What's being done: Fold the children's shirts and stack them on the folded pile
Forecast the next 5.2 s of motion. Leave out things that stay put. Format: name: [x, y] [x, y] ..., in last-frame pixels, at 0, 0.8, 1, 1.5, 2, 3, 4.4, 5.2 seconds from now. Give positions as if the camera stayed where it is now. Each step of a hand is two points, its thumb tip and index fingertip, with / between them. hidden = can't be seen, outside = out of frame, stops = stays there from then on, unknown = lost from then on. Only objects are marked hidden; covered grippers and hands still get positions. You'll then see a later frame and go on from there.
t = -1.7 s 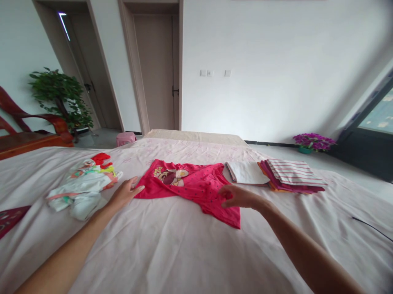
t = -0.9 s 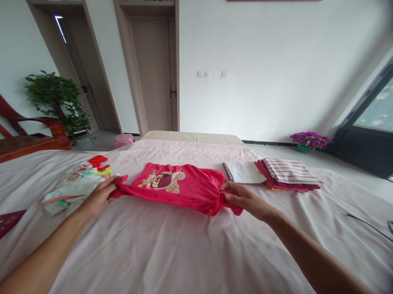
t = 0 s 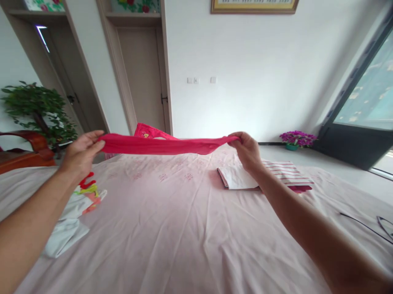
pink children's T-shirt with cartoon print: [167, 144] [173, 197] [174, 197] [175, 208] stops
left hand: [106, 142]/[102, 132] [100, 224]/[104, 221] [102, 227]/[105, 223] [94, 239]/[98, 238] [100, 224]/[107, 226] [137, 208]/[139, 198] [135, 212]/[137, 200] [159, 184]/[155, 177]
right hand: [231, 141]/[228, 138] [234, 220]/[232, 227] [237, 221]/[233, 225] [249, 239]/[245, 244] [224, 209]/[218, 211] [220, 219]/[215, 207] [211, 232]/[207, 210] [197, 181]/[201, 174]

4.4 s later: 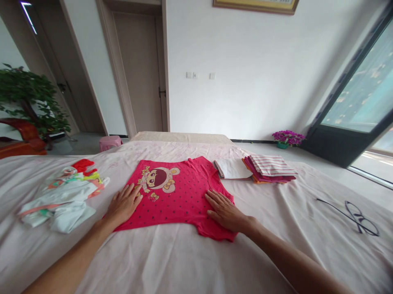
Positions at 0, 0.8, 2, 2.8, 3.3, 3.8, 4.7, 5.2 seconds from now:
left hand: [139, 197]/[141, 187] [161, 173]/[157, 166] [138, 196]/[138, 184] [135, 210]/[138, 198] [200, 236]/[204, 234] [200, 215]/[199, 217] [167, 231]/[181, 225] [104, 221]/[110, 217]
right hand: [209, 211]/[205, 195] [196, 171]/[200, 165] [210, 190]/[209, 180] [225, 211]/[218, 206] [234, 230]/[231, 230] [226, 214]/[224, 204] [235, 229]/[226, 225] [228, 220]/[220, 219]

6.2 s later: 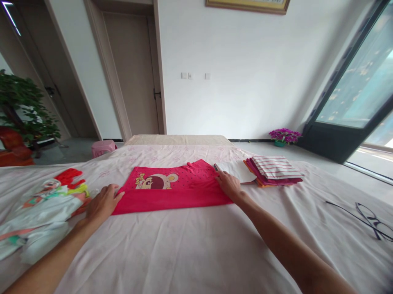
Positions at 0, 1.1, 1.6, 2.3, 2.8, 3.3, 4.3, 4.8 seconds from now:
pink children's T-shirt with cartoon print: [174, 189] [169, 204] [174, 203] [169, 204] stops
left hand: [122, 192]/[118, 188] [91, 239]/[103, 233] [145, 193]/[143, 184] [133, 187]/[134, 185] [114, 208]/[112, 210] [120, 197]/[122, 196] [139, 208]/[139, 192] [129, 193]/[131, 189]
right hand: [217, 178]/[217, 174] [232, 213]/[226, 212] [204, 190]/[211, 180] [197, 185]/[199, 176] [197, 184]/[198, 176] [198, 184]/[198, 177] [198, 184]/[202, 176] [200, 181]/[203, 178]

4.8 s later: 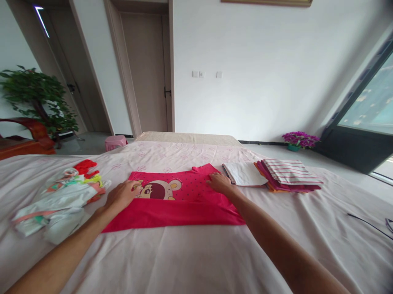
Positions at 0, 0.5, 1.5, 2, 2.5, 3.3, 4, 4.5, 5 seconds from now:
pink children's T-shirt with cartoon print: [178, 199] [177, 201] [174, 208] [174, 207] [176, 207] [177, 206] [175, 205] stops
left hand: [138, 186]/[140, 184] [138, 177]/[135, 170] [116, 196]/[120, 194] [112, 203]/[118, 201] [112, 205]/[122, 203] [164, 207]/[166, 194] [157, 206]/[159, 194] [118, 196]/[124, 193] [120, 191]/[121, 185]

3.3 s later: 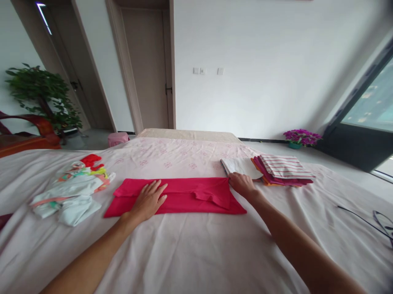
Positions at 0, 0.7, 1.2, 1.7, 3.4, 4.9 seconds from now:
left hand: [164, 196]/[166, 185] [158, 195]/[160, 185] [122, 186]/[128, 184] [124, 182]/[125, 177] [146, 193]/[145, 181] [118, 193]/[115, 197]
right hand: [231, 178]/[231, 180] [211, 190]/[209, 180] [207, 196]/[204, 197] [211, 196]/[205, 196] [211, 192]/[207, 184] [211, 189]/[209, 182]

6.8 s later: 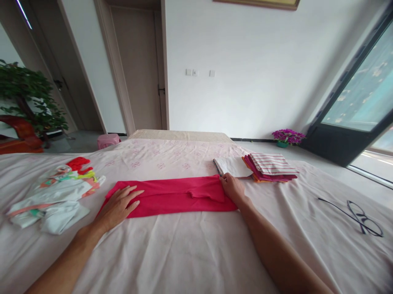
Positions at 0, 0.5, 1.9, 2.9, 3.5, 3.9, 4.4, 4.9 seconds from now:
pink children's T-shirt with cartoon print: [170, 197] [168, 197] [168, 196] [168, 196] [167, 197] [171, 196] [176, 195] [186, 194]
left hand: [137, 201]/[143, 192] [137, 200]/[146, 193] [167, 193]/[169, 182] [117, 190]/[108, 192] [118, 190]/[111, 196] unknown
right hand: [222, 177]/[223, 180] [203, 196]/[199, 196] [200, 191]/[201, 179] stops

